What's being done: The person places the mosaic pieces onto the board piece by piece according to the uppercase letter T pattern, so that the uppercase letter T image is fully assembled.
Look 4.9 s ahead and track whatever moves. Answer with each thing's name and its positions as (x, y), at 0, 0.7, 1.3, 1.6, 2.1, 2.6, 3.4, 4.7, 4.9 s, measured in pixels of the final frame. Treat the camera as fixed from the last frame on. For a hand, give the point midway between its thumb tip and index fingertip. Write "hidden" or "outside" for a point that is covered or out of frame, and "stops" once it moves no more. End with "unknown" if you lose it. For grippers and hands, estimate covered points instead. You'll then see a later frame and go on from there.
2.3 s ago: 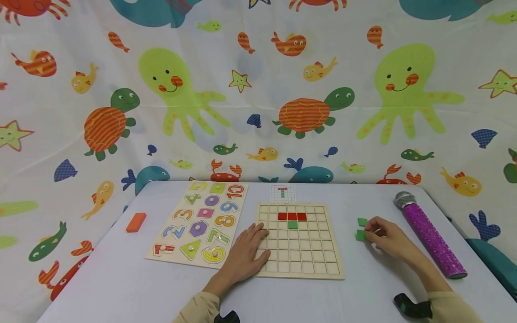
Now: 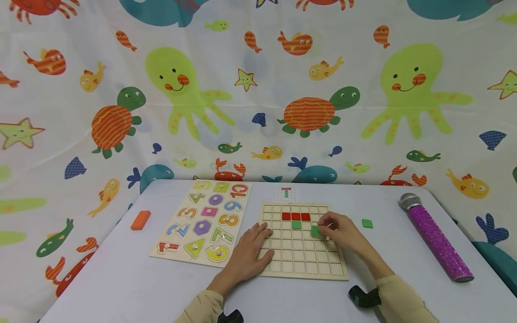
green square mosaic tile: (316, 231) (305, 232) (298, 233) stops
right hand: (315, 228) (303, 230) (297, 231) (296, 232) (298, 230) (323, 217) (364, 215) stops

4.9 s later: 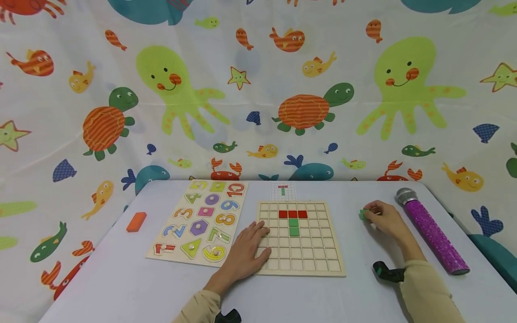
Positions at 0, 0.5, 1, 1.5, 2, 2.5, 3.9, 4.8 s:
green square mosaic tile: (363, 214) (358, 214) (354, 215) (348, 215) (343, 217) (337, 219) (317, 229) (303, 237)
right hand: (362, 213) (356, 211) (352, 212) (346, 212) (342, 213) (336, 215) (316, 227) (301, 234)

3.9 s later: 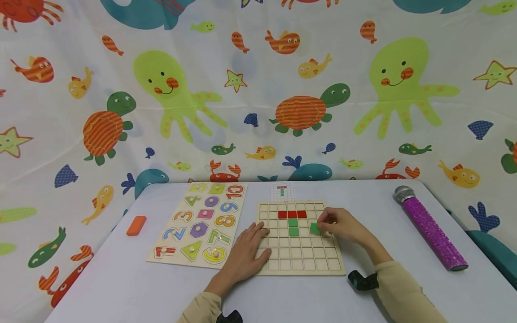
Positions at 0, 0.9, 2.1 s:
green square mosaic tile: (316, 229) (302, 236) (294, 241)
right hand: (315, 227) (301, 234) (293, 241)

